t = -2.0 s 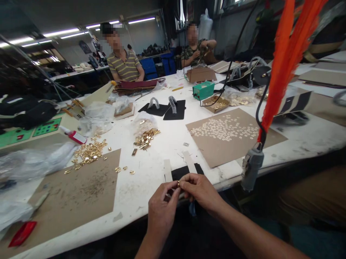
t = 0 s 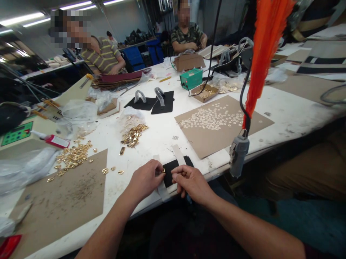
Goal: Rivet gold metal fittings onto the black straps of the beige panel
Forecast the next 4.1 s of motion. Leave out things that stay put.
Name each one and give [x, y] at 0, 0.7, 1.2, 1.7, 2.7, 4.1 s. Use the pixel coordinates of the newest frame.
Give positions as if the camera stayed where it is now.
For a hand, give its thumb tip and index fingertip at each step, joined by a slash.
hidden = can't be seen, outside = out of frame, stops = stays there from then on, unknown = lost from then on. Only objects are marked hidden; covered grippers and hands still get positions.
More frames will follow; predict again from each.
left hand: [161, 174]/[161, 173] [165, 174]/[164, 174] [164, 173]/[165, 174] [164, 174]/[166, 173] [159, 178]/[161, 179] [142, 190]/[145, 192]
right hand: [173, 175]/[172, 174] [173, 175]/[172, 176] [173, 175]/[172, 176] [173, 175]/[172, 177] [165, 182]/[168, 181] [158, 156]/[163, 157]

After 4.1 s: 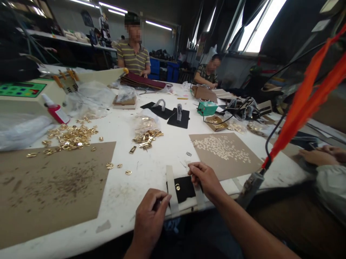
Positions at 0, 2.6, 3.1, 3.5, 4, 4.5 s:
beige panel with black straps, black reverse and handle: [179, 118] [190, 178] [179, 253] outside [191, 258] [193, 249]
left hand: [167, 197]/[167, 200] [182, 232]/[176, 204] outside/[156, 234] [178, 247]/[168, 224] [190, 225]/[184, 216] [190, 218]/[187, 210]

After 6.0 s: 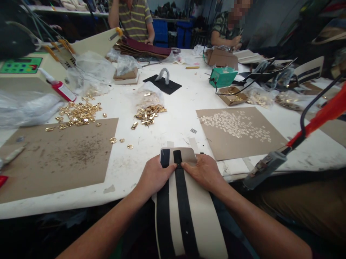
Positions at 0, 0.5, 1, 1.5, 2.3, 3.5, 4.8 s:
beige panel with black straps, black reverse and handle: [187, 205] [185, 202] [187, 205] [186, 192] [184, 201] [185, 211] [186, 211]
left hand: [174, 164]/[173, 161] [174, 162]/[173, 160] [173, 162]/[169, 152] [178, 166]/[177, 159] [177, 169]/[176, 161] stops
right hand: [184, 162]/[188, 164] [182, 161]/[188, 162] [182, 161]/[187, 160] [184, 158]/[186, 152] [221, 128]/[219, 129] [175, 163]/[177, 167] [277, 185]/[303, 174]

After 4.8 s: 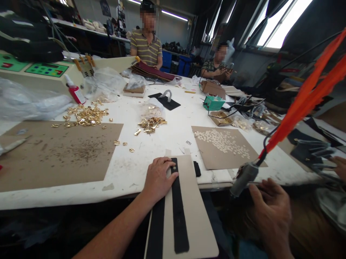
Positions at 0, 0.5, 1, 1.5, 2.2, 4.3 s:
beige panel with black straps, black reverse and handle: [180, 209] [180, 210] [178, 203] [177, 200] [176, 199] [161, 160]
grey electric screwdriver with orange tether: [244, 178] [249, 164] [193, 139] [191, 140] [184, 144] [258, 181]
left hand: [176, 173]/[176, 166] [175, 174]/[175, 167] [176, 175]/[175, 166] [176, 173]/[175, 165] [174, 171]/[174, 165] [151, 159]/[146, 147]
right hand: [251, 184]/[269, 179] [233, 167]/[234, 161] [174, 146]/[178, 148] [172, 147]/[176, 150] [166, 154]/[171, 156] [254, 200]/[255, 190]

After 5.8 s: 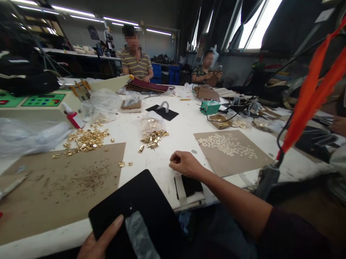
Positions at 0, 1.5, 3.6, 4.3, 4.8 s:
beige panel with black straps, black reverse and handle: hidden [166, 205] outside outside [215, 256]
right hand: [171, 164]/[171, 163] [190, 184]/[186, 182] unknown

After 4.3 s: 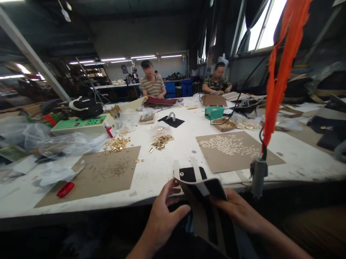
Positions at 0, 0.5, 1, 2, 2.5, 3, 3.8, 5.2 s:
beige panel with black straps, black reverse and handle: [207, 212] [180, 209] [185, 195] [185, 190] [189, 188] [190, 184] [185, 199] [185, 176]
left hand: [186, 204]/[175, 180] [177, 203]/[179, 198] [178, 172]/[178, 174] [177, 169]/[177, 171] [182, 170]/[181, 166] [181, 171]/[179, 168] [180, 175]/[179, 170] [177, 178]/[178, 172]
right hand: [211, 197]/[202, 199] [186, 202]/[180, 204] [184, 169]/[185, 172] [184, 168]/[187, 170] [184, 167]/[186, 166] [212, 145]/[212, 143] [210, 147]/[213, 147] [204, 146]/[203, 149]

